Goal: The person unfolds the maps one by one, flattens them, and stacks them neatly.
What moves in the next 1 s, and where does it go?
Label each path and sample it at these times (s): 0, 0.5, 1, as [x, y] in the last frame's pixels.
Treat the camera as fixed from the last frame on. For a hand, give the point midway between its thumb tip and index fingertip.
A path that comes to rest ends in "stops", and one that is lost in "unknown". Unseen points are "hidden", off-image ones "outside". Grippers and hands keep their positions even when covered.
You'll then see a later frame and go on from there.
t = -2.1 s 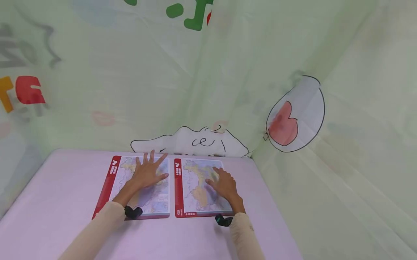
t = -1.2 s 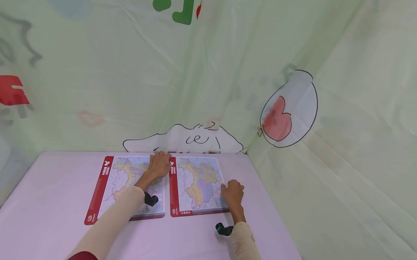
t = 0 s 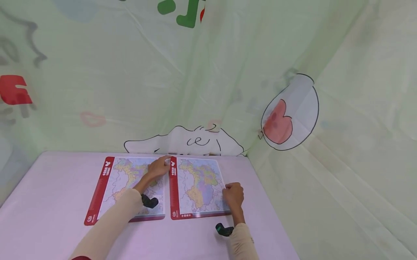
left hand: [179, 162] [183, 170] [182, 175]

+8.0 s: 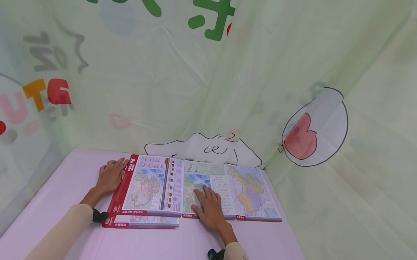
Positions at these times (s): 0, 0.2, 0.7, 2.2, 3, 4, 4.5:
left hand: [136, 166] [135, 170] [133, 179] [118, 208] [118, 216] [119, 207] [121, 214]
right hand: [203, 197] [203, 197] [204, 197] [192, 219] [188, 223] [193, 209] [197, 213]

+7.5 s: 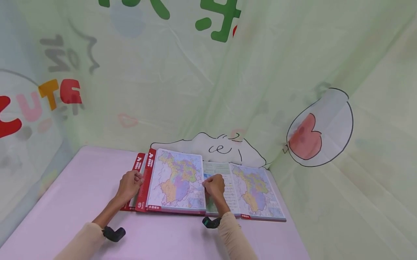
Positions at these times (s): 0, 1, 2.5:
red-edged folding China map: [173, 181] [211, 178] [212, 190]
left hand: [153, 179] [143, 179] [139, 180]
right hand: [214, 183] [261, 187] [285, 197]

